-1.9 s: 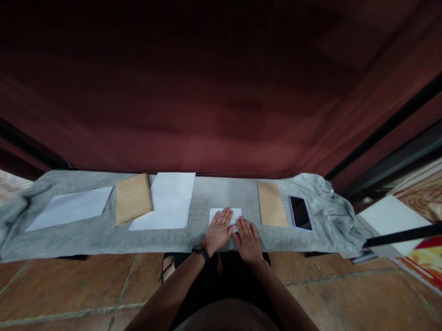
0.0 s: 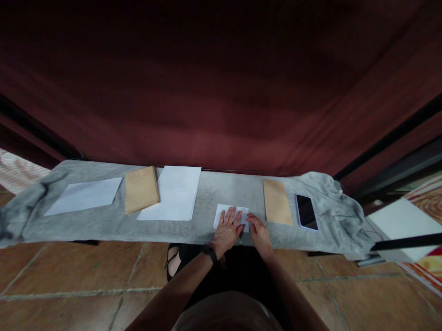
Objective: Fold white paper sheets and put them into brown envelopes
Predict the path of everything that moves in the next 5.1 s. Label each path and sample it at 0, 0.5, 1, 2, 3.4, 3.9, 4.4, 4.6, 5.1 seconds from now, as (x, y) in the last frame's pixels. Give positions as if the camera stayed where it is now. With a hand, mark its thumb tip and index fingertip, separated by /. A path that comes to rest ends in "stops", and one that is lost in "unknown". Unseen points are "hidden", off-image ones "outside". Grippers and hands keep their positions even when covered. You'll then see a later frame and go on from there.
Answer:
brown envelope: (141, 189) (141, 189) (141, 189) (141, 189) (141, 189) (137, 187) (144, 195) (148, 199) (198, 207)
left hand: (241, 226)/(241, 212) (231, 222)/(230, 207) (232, 222)/(227, 205) (224, 210)/(223, 209) (187, 202)/(189, 196) (143, 201)/(126, 200) unknown
right hand: (253, 225)/(243, 219) (236, 222)/(239, 210) (240, 222)/(245, 209) (243, 225)/(244, 212) (225, 225)/(225, 212) (224, 225)/(224, 212) (225, 225)/(223, 212) (226, 223)/(224, 212) (222, 215)/(221, 215)

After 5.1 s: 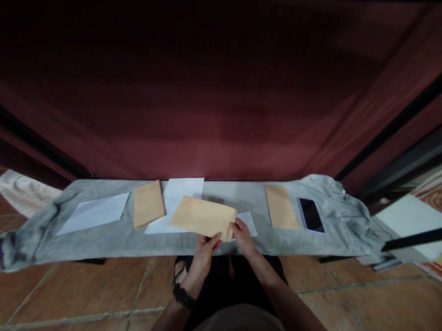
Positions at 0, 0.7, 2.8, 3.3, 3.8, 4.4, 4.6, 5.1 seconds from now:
folded white paper sheet: (244, 223) (244, 223) (244, 223) (244, 223) (244, 223) (239, 225) (239, 225) (259, 210)
brown envelope: (204, 217) (212, 224) (237, 273) (244, 275) (216, 254) (203, 228) (203, 228) (207, 225)
left hand: (223, 233)/(218, 233) (228, 245)/(226, 224) (242, 295)/(257, 271) (226, 288)/(242, 264) (199, 256)/(216, 239) (194, 242)/(197, 216) (195, 244)/(197, 216) (200, 242)/(202, 212)
right hand: (228, 223)/(227, 223) (237, 227)/(233, 228) unknown

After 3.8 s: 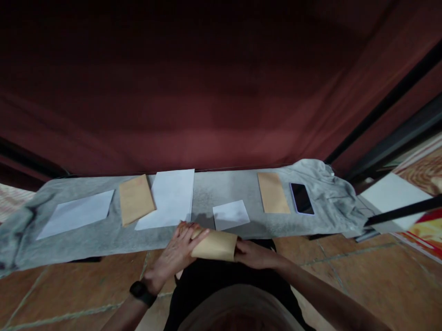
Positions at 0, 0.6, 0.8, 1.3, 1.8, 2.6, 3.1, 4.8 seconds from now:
folded white paper sheet: (231, 215) (230, 214) (230, 215) (250, 198) (239, 205) (234, 209) (237, 212) hidden
brown envelope: (209, 244) (195, 220) (195, 220) (199, 217) (199, 217) (198, 218) (206, 217) (222, 197)
left hand: (192, 247)/(208, 230) (186, 234)/(187, 209) (187, 236)/(187, 208) (193, 234)/(192, 204) (193, 234)/(191, 204) (199, 231)/(197, 203) (204, 231)/(205, 202) (229, 217)/(225, 217)
right hand: (228, 252)/(222, 243) (240, 216)/(244, 209) (242, 214)/(244, 213) (262, 202)/(261, 202) (252, 207)/(249, 207) (242, 212)/(240, 214) (239, 210)/(239, 218) (236, 208)/(232, 209)

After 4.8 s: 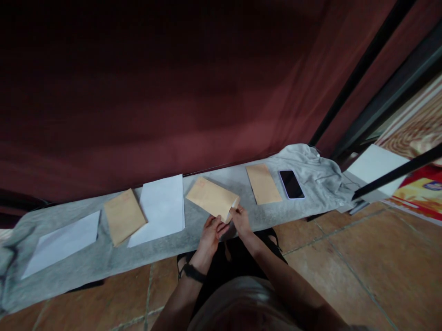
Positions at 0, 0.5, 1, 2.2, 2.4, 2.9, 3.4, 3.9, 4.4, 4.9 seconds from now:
left hand: (221, 217)/(218, 217) (222, 219)/(219, 216) (221, 220)/(217, 218) (218, 224)/(214, 217) (210, 223)/(205, 218) (221, 191)/(218, 183) (226, 212)/(228, 201) (221, 230)/(226, 222) (219, 226)/(224, 222) (215, 228)/(222, 224)
right hand: (228, 207)/(224, 208) (228, 211)/(225, 211) (232, 207)/(231, 211) (238, 207)/(234, 200) (229, 217)/(221, 210) (229, 216)/(222, 213) (233, 213)/(226, 212) (218, 211)/(210, 206) (213, 198)/(212, 188) (226, 224)/(218, 222)

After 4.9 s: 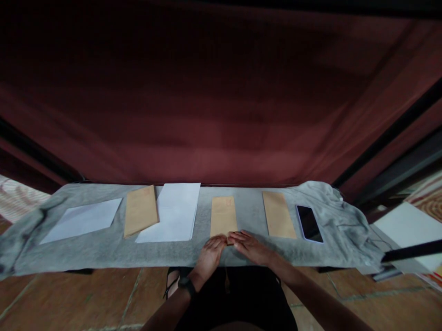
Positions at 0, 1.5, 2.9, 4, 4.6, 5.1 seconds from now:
brown envelope: (224, 220) (224, 220) (225, 220) (224, 220) (225, 219) (236, 204)
left hand: (223, 247)/(230, 245) (232, 216)/(231, 205) (229, 252)/(234, 241) (220, 257)/(225, 246) (215, 240)/(210, 228) (232, 227)/(229, 219)
right hand: (235, 246)/(227, 241) (240, 238)/(234, 235) (243, 239)/(235, 235) (231, 260)/(228, 245) (230, 256)/(227, 243) (238, 231)/(233, 231)

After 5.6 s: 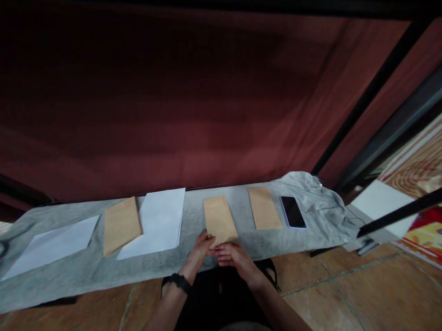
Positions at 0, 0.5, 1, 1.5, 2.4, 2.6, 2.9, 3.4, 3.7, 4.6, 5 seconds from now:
right hand: (222, 242)/(217, 249) (223, 254)/(220, 239) (224, 252)/(219, 237) (232, 249)/(223, 245) (220, 216)/(218, 205) (216, 216)/(215, 205) (207, 224)/(203, 216) (211, 217)/(211, 207) (217, 230)/(213, 221) (231, 256)/(223, 247) (229, 255)/(222, 247)

